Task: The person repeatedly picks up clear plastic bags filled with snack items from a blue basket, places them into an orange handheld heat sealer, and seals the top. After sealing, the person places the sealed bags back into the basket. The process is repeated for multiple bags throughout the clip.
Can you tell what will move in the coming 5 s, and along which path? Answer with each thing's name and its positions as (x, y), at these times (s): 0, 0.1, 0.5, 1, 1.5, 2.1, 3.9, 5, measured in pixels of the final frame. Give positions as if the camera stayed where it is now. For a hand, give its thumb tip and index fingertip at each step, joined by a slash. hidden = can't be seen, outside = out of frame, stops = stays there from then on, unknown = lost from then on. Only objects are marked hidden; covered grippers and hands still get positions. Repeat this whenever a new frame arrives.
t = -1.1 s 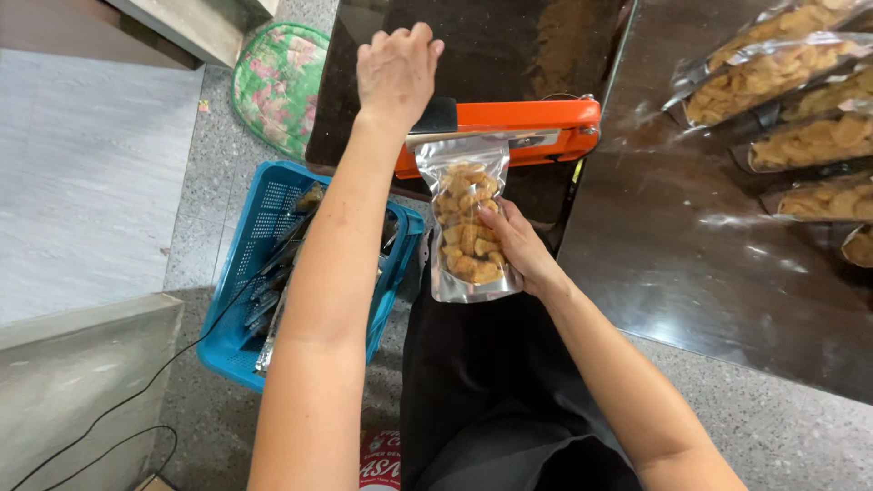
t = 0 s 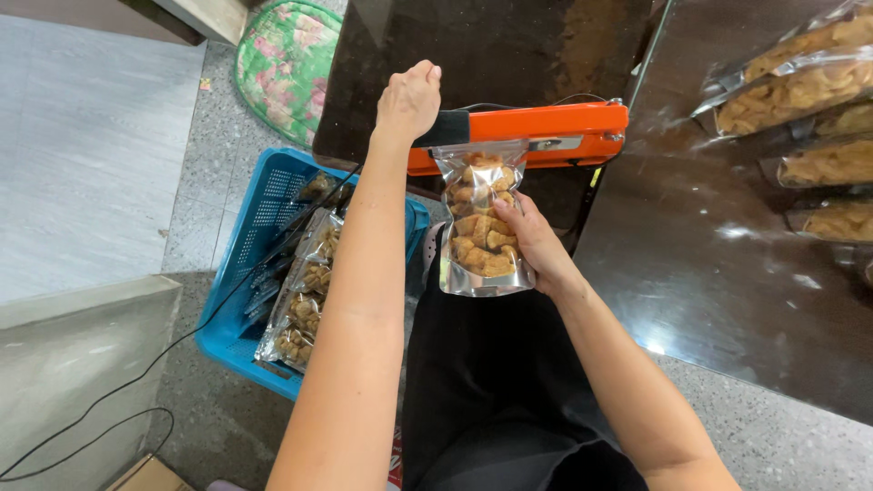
clear pouch of golden snacks: (483, 221) (483, 221) (482, 218) (483, 220) (484, 220) (456, 247) (354, 217) (354, 217)
clear pouch of golden snacks: (794, 93) (794, 93) (794, 93) (794, 93) (794, 93) (794, 93) (764, 95) (505, 252)
left hand: (433, 68)/(431, 78) (434, 67)/(433, 76) (434, 65)/(436, 78) (436, 69)/(437, 81) (436, 67)/(433, 78) (414, 224)/(370, 195) (443, 218)/(429, 197) (461, 51)/(456, 52)
right hand: (499, 201)/(491, 190) (497, 200)/(488, 189) (498, 200)/(488, 189) (496, 201)/(483, 193) (497, 201)/(486, 190) (465, 240)/(463, 224) (862, 52)/(856, 62) (520, 246)/(507, 229)

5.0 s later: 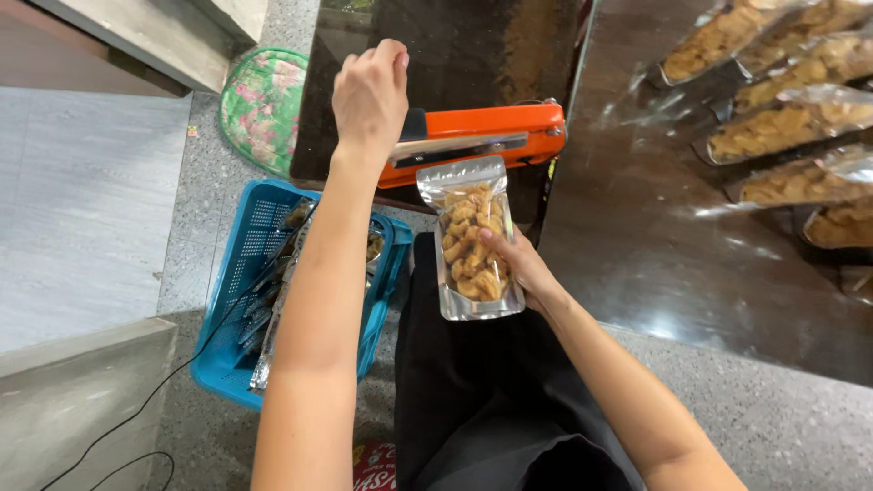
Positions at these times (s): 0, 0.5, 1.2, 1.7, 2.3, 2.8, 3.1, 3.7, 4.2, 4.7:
orange heat sealer with black handle: (467, 140) (480, 135) (479, 136) (476, 138) (478, 142) (478, 141) (464, 119) stops
clear pouch of golden snacks: (472, 240) (450, 209) (447, 212) (441, 214) (437, 218) (435, 221) (436, 223) (439, 292) (385, 336) (272, 333)
left hand: (404, 57)/(400, 59) (414, 73)/(401, 86) (410, 84)/(404, 101) (415, 92)/(415, 106) (415, 95)/(417, 112) (415, 95)/(413, 104) (424, 58)/(414, 63) (393, 235)/(382, 237) (392, 379)/(380, 311) (307, 339)/(270, 331)
right hand: (481, 231)/(472, 218) (455, 199)/(454, 188) (451, 200)/(452, 188) (449, 203)/(453, 190) (449, 205)/(452, 193) (450, 209)/(452, 194) (451, 228)/(456, 203) (463, 298)/(453, 258) (411, 320)/(400, 285) (322, 254)/(326, 241)

